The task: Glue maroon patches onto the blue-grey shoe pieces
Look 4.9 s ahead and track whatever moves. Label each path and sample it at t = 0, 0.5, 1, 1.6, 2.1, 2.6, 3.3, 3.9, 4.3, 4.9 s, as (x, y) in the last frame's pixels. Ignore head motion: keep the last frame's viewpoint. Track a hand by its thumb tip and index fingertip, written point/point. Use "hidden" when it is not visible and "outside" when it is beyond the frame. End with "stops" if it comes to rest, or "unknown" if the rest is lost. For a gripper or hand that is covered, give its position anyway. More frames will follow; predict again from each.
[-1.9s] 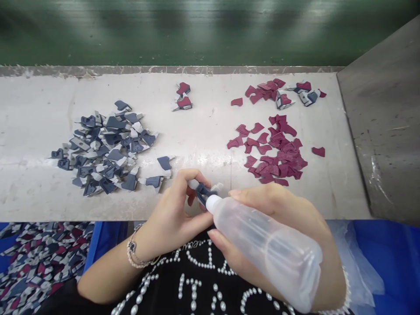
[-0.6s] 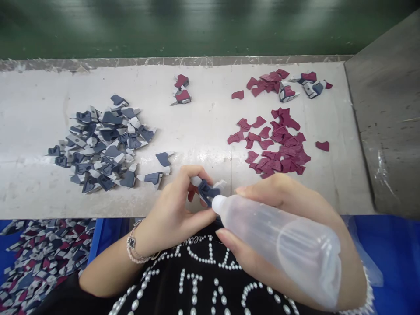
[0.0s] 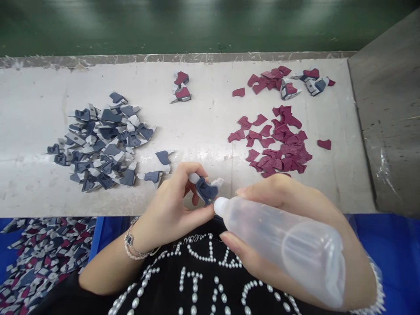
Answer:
clear plastic glue bottle: (282, 246) (291, 238) (295, 232) (300, 233) (298, 231) (243, 174) (210, 139) (193, 143) stops
blue-grey shoe piece: (207, 188) (206, 187) (207, 188) (207, 190) (209, 190) (198, 181) (185, 178) (188, 185) (189, 175) (202, 172)
maroon patch: (236, 136) (236, 136) (236, 136) (236, 136) (236, 136) (236, 136) (236, 136) (236, 136) (232, 129) (230, 175)
left hand: (210, 205)/(206, 179) (207, 202)/(206, 178) (209, 202)/(206, 179) (210, 203)/(208, 181) (211, 204)/(210, 181) (209, 193)/(199, 174) (191, 186)/(186, 174) (199, 196)/(182, 185) (195, 181)/(187, 172) (207, 178)/(198, 172)
right hand: (224, 224)/(249, 217) (232, 224)/(252, 212) (234, 222)/(263, 216) (234, 222)/(261, 206) (230, 223)/(255, 204) unknown

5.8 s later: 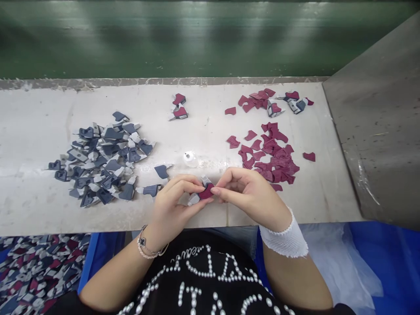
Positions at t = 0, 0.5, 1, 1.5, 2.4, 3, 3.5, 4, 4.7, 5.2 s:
clear plastic glue bottle: (189, 157) (189, 157) (189, 157) (189, 157) (189, 157) (189, 157) (189, 157) (189, 157) (253, 182) (262, 182)
blue-grey shoe piece: (203, 191) (206, 197) (204, 198) (204, 194) (202, 202) (206, 204) (208, 203) (163, 126) stops
blue-grey shoe piece: (162, 171) (162, 171) (162, 171) (162, 171) (162, 171) (162, 171) (162, 171) (162, 176) (201, 189) (200, 185)
maroon patch: (206, 192) (210, 201) (207, 201) (205, 196) hidden hidden hidden (161, 124) stops
left hand: (209, 200)/(203, 193) (213, 209)/(205, 198) (210, 210)/(204, 198) (208, 205)/(201, 196) (208, 211)/(203, 203) (205, 216)/(206, 202) (208, 211)/(204, 207) (165, 176)/(162, 162) (203, 192)/(202, 177) (202, 192)/(196, 184)
right hand: (209, 191)/(219, 192) (210, 189)/(208, 192) (214, 192)/(208, 193) (213, 196)/(206, 189) (218, 207)/(193, 197) (215, 209)/(196, 200) (214, 203)/(208, 203) (193, 161)/(187, 136) (255, 196)/(242, 171) (267, 186)/(246, 181)

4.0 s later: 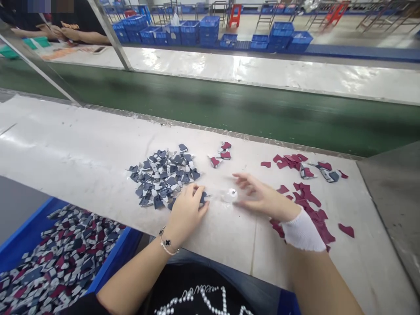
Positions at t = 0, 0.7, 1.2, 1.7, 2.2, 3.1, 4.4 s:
clear plastic glue bottle: (231, 194) (288, 231) (298, 233) (297, 244) (284, 256) (283, 262) (283, 267)
blue-grey shoe piece: (203, 199) (235, 222) (233, 218) (233, 214) (236, 237) stops
left hand: (207, 200)/(207, 188) (239, 225)/(237, 212) (236, 225)/(230, 216) (245, 233)/(236, 211) (247, 253)/(241, 235) (245, 253)/(241, 235) (239, 248)/(241, 233)
right hand: (234, 195)/(231, 173) (292, 243)/(277, 218) (304, 237)/(282, 228) (282, 263)/(274, 231) (254, 253)/(266, 247) (251, 251)/(260, 245) (253, 260)/(262, 255)

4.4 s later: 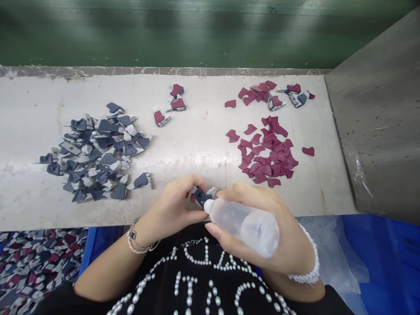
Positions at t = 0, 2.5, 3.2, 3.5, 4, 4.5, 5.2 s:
clear plastic glue bottle: (244, 226) hidden (190, 156) stops
blue-grey shoe piece: (203, 196) hidden (170, 216) (179, 205) (185, 189) (190, 185) (196, 185)
maroon patch: (232, 136) (232, 136) (226, 136) (225, 140) (214, 169) (201, 193) (198, 188)

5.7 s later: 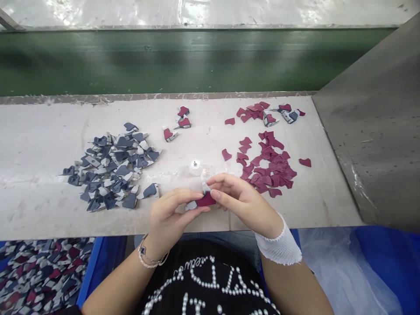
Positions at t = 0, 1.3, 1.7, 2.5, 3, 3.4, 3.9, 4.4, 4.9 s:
clear plastic glue bottle: (195, 167) (195, 167) (195, 167) (195, 167) (201, 164) (268, 189) (266, 201) (253, 203) (243, 219)
blue-grey shoe piece: (203, 198) (203, 206) (205, 207) (209, 146) (187, 136) stops
blue-grey shoe piece: (150, 190) (150, 190) (150, 190) (153, 190) (160, 187) (185, 188) (190, 195) (192, 200) (198, 208)
maroon patch: (206, 200) hidden hidden (210, 145) (187, 135) stops
left hand: (205, 208)/(202, 196) (206, 213)/(200, 207) (209, 215)/(208, 205) (156, 194)/(161, 177) (157, 189)/(160, 182) (183, 175)/(190, 182) (185, 174)/(189, 190) (209, 211)/(195, 184) (210, 216)/(199, 199)
right hand: (209, 191)/(207, 188) (212, 210)/(196, 202) (212, 211)/(197, 204) (218, 137)/(212, 142) (194, 174)/(191, 161) (262, 206)/(253, 180) (272, 230)/(240, 193) (233, 222)/(238, 194) (209, 225)/(223, 208)

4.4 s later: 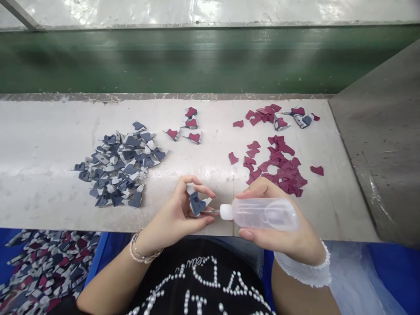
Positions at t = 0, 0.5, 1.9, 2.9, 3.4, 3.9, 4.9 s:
clear plastic glue bottle: (261, 214) (250, 230) (247, 244) (251, 239) (260, 238) (259, 238) (262, 238)
blue-grey shoe piece: (197, 203) (201, 212) stops
left hand: (213, 217)/(201, 188) (215, 221)/(204, 203) (213, 221)/(205, 203) (214, 224)/(205, 204) (210, 215)/(201, 201) stops
right hand: (239, 231)/(245, 203) (214, 233)/(230, 217) (205, 241)/(221, 222) (213, 242)/(228, 222) (221, 234)/(238, 226) (222, 230)/(236, 223) (219, 236)/(234, 223)

